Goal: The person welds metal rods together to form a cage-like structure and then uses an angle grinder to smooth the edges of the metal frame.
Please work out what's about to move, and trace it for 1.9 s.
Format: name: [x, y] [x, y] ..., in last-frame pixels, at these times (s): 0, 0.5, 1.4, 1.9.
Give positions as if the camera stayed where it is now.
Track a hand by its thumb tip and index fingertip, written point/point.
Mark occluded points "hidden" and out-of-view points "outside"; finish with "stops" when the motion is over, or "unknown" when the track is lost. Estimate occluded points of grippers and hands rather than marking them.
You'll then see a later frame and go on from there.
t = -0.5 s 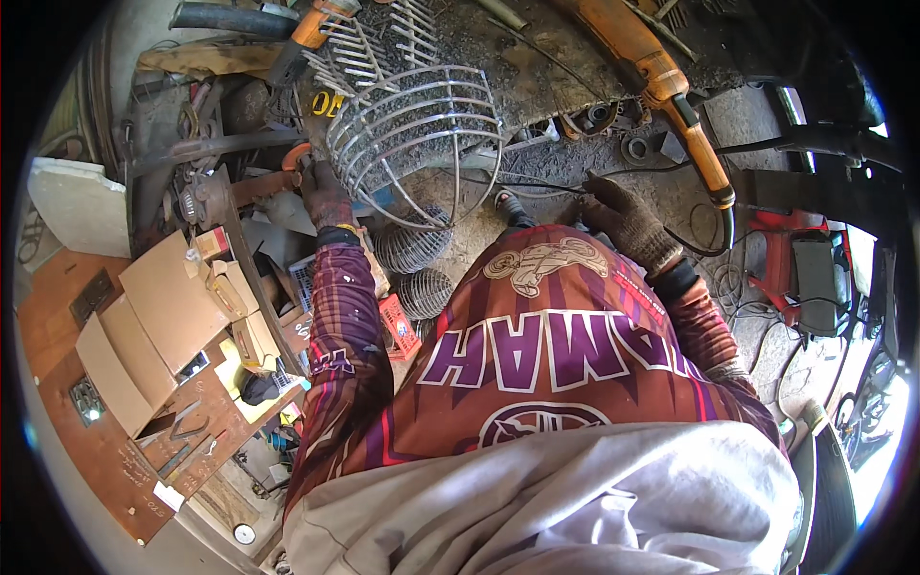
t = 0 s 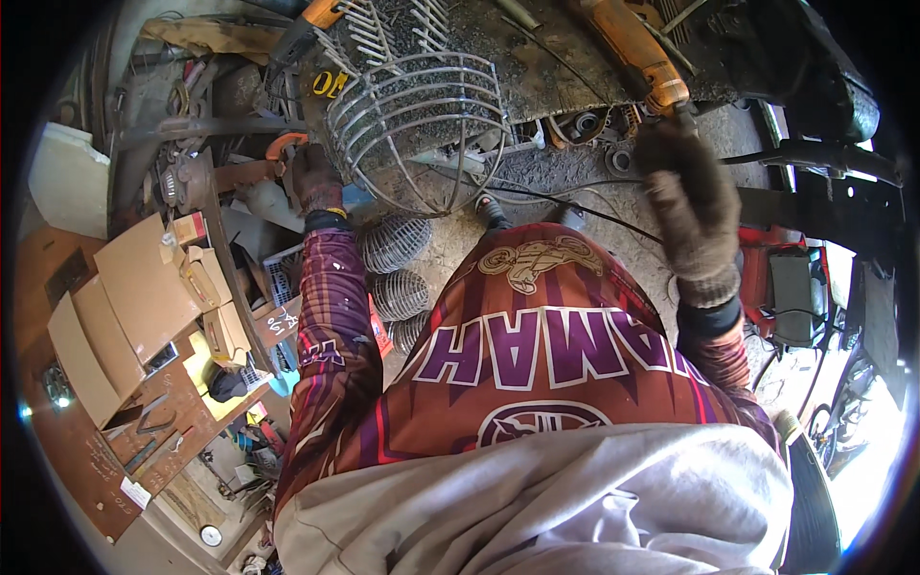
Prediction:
orange angle grinder: [651, 69] [654, 68] [639, 48] [642, 49]
right hand: [653, 178]/[666, 126] [688, 138]/[697, 119] [676, 133]/[681, 133] [680, 134]/[682, 137]

